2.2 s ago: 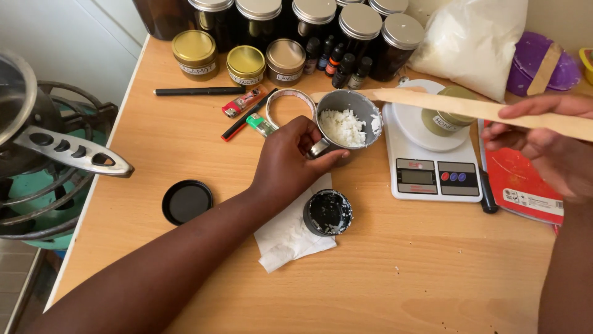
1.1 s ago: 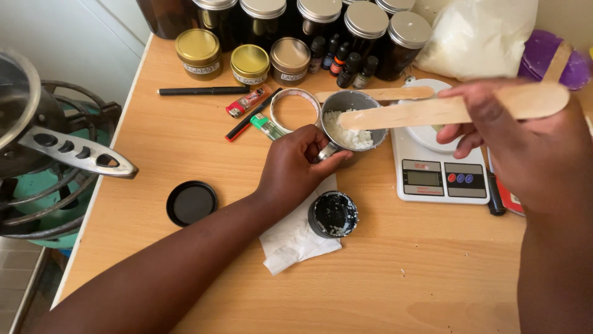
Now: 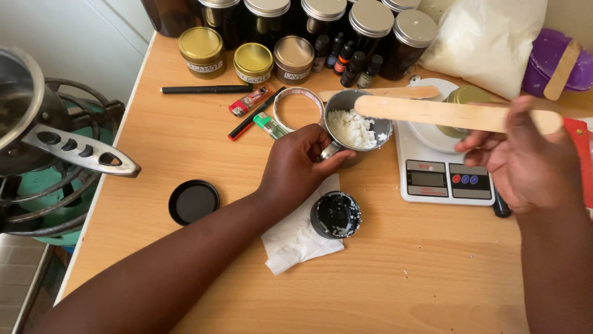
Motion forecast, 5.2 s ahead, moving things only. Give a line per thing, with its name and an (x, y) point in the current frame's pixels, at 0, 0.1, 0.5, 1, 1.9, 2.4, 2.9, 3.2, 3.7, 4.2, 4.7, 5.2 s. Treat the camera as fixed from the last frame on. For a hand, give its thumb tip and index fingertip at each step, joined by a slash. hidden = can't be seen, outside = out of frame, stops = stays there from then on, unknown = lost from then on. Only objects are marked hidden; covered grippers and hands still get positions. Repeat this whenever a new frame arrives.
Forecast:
long wooden stirring stick: (459, 115) (446, 117) (495, 112) (500, 99) (488, 181) (493, 125) (447, 157) (503, 159) (507, 148) (483, 170) (537, 143) (503, 183)
small black tin: (335, 215) (335, 215) (335, 215) (335, 215) (335, 215) (335, 215) (335, 215) (335, 215) (335, 215) (354, 215) (377, 201) (352, 208)
white paper napkins: (300, 227) (300, 227) (300, 227) (300, 227) (300, 227) (300, 227) (300, 227) (300, 227) (300, 227) (292, 213) (298, 213) (298, 213)
left hand: (353, 154)/(320, 158) (354, 153)/(320, 157) (353, 152)/(318, 156) (353, 154)/(319, 157) (352, 152)/(316, 156) (351, 153)/(318, 156) (351, 154)/(316, 157) (353, 153)/(317, 156) (352, 136)/(321, 130) (359, 243)/(346, 197) (380, 226)/(378, 173) (345, 231)/(359, 191)
right hand: (522, 100)/(490, 115) (485, 107)/(467, 114) (549, 97)/(511, 102) (525, 69)/(502, 87) (524, 208)/(490, 186) (531, 104)/(495, 106) (467, 186)/(453, 163) (554, 184)/(520, 165) outside/(550, 130) (521, 155)/(480, 152) outside (582, 178)/(538, 140)

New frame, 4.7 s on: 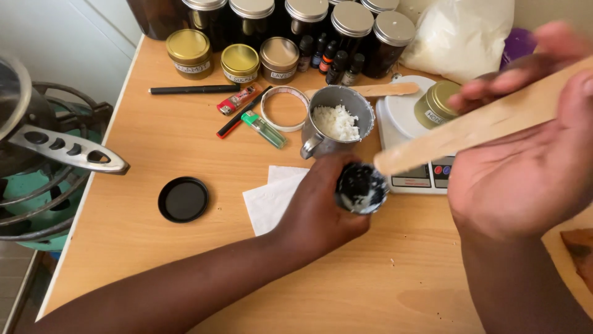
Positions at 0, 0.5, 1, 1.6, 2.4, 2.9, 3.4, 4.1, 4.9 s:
long wooden stirring stick: (496, 122) (472, 163) (417, 195) (441, 135) (375, 209) (408, 181) (376, 208) (364, 208) (406, 188)
small black tin: (360, 188) (338, 197) (328, 190) (341, 200) (334, 189) (335, 190) (334, 189) (333, 193) (338, 192)
left hand: (364, 212)/(360, 161) (331, 220)/(344, 181) (329, 210)/(327, 173) (334, 230)/(342, 171) (338, 210)/(333, 187) (338, 214)/(340, 168) (337, 214)/(339, 169) (333, 216)/(340, 181) (336, 219)/(342, 178)
right hand: (587, 84)/(544, 35) (537, 152)/(503, 122) (424, 194)/(438, 170) (503, 89)/(466, 83) (433, 276)/(381, 246) (504, 211)/(432, 204) (435, 276)/(386, 234) (393, 247)/(368, 223) (496, 193)/(440, 216)

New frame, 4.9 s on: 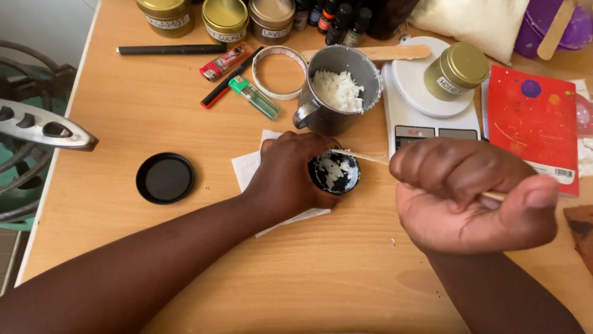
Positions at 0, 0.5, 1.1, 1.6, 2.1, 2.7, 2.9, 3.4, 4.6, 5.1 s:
long wooden stirring stick: (422, 173) (382, 212) (396, 148) (401, 182) (354, 230) (385, 127) (399, 143) (441, 150) (447, 164) (407, 167)
left hand: (333, 201)/(340, 157) (332, 200)/(341, 156) (335, 208)/(341, 166) (335, 207)/(344, 165) (326, 192)/(344, 160) (339, 203)/(343, 163) (337, 204)/(345, 160) (339, 205)/(344, 160) (336, 202)/(339, 130) (330, 207)/(347, 161)
right hand: (548, 186)/(458, 206) (424, 298)/(385, 245) (481, 106)/(441, 150) (431, 203)/(410, 212) (336, 295)/(359, 259) (407, 61)/(385, 91) (451, 84)/(425, 110) (495, 104)/(433, 156) (524, 118)/(456, 179) (410, 154)/(408, 188)

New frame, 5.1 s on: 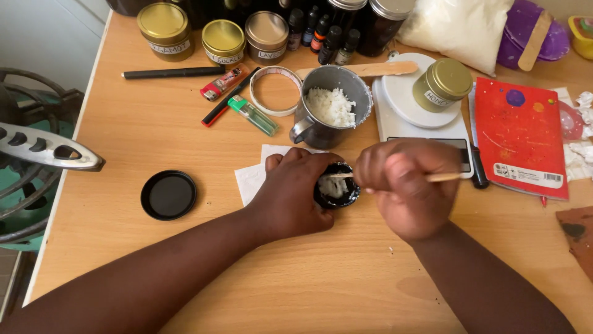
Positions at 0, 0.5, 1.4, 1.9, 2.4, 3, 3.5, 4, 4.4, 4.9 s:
long wooden stirring stick: (394, 176) (395, 198) (422, 163) (405, 165) (409, 173) (416, 169) (407, 178) (393, 165) (412, 180) (424, 155)
small black tin: (336, 186) (335, 187) (337, 189) (337, 190) (338, 193) (342, 201) (337, 191) (337, 194) stops
left hand: (327, 216)/(342, 171) (332, 218)/(340, 177) (333, 218)/(343, 172) (333, 218)/(345, 180) (332, 220)/(347, 182) (344, 239)/(348, 156) (333, 222)/(343, 169) (331, 223)/(346, 193) (333, 225)/(348, 171) (329, 226)/(351, 157)
right hand: (395, 165)/(397, 195) (404, 197)/(399, 215) (455, 124)/(439, 153) (468, 148)/(432, 181) (458, 162)/(422, 187) (436, 130)/(430, 179) (433, 148)/(416, 186) (418, 139)/(416, 167) (442, 157)/(423, 190) (448, 116)/(440, 164)

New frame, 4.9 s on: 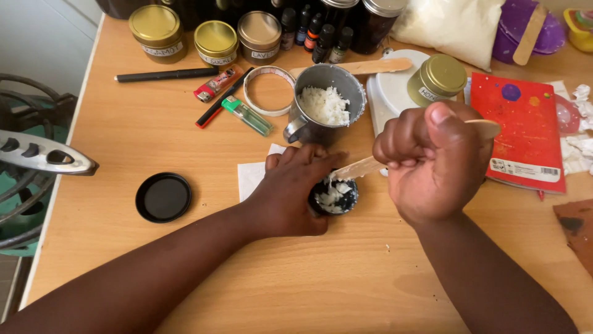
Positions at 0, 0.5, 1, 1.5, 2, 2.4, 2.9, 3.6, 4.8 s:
long wooden stirring stick: (414, 151) (392, 177) (385, 172) (385, 148) (385, 160) (401, 158) (392, 171) (389, 181) (385, 182)
small black tin: (334, 195) (329, 186) (330, 185) (328, 185) (333, 191) (332, 190) (332, 183) (332, 187) (333, 189)
left hand: (325, 225)/(346, 155) (327, 218)/(336, 169) (327, 216)/(335, 166) (320, 221)/(336, 171) (325, 222)/(339, 183) (339, 224)/(328, 161) (324, 213)/(331, 158) (324, 223)/(335, 163) (325, 221)/(337, 167)
right hand: (436, 112)/(431, 161) (412, 151)/(398, 184) (398, 140)/(382, 177) (412, 116)/(407, 152) (410, 126)/(398, 160) (420, 109)/(416, 156) (418, 141)/(405, 176) (412, 165)/(393, 195) (385, 175)/(388, 199)

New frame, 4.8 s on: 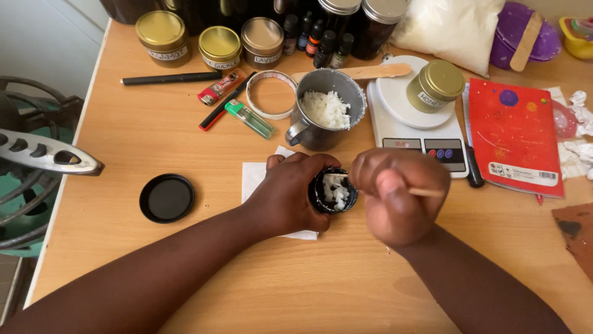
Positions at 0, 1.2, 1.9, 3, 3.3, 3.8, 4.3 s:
long wooden stirring stick: (385, 184) (434, 102) (402, 140) (444, 102) (442, 94) (465, 105) (441, 95)
small black tin: (334, 191) (338, 74) (335, 83) (348, 76) (346, 83) (345, 65) (347, 82)
left hand: (326, 223)/(338, 170) (310, 100)/(358, 44) (309, 79)/(364, 63) (343, 73)/(375, 59) (345, 80)/(368, 69) (330, 63)/(367, 40) (342, 76)/(372, 63)
right hand: (385, 176)/(388, 201) (470, 125)/(432, 96) (401, 158)/(386, 147) (475, 78)/(430, 97) (480, 64)/(449, 87) (520, 76)/(469, 106) (479, 72)/(438, 92)

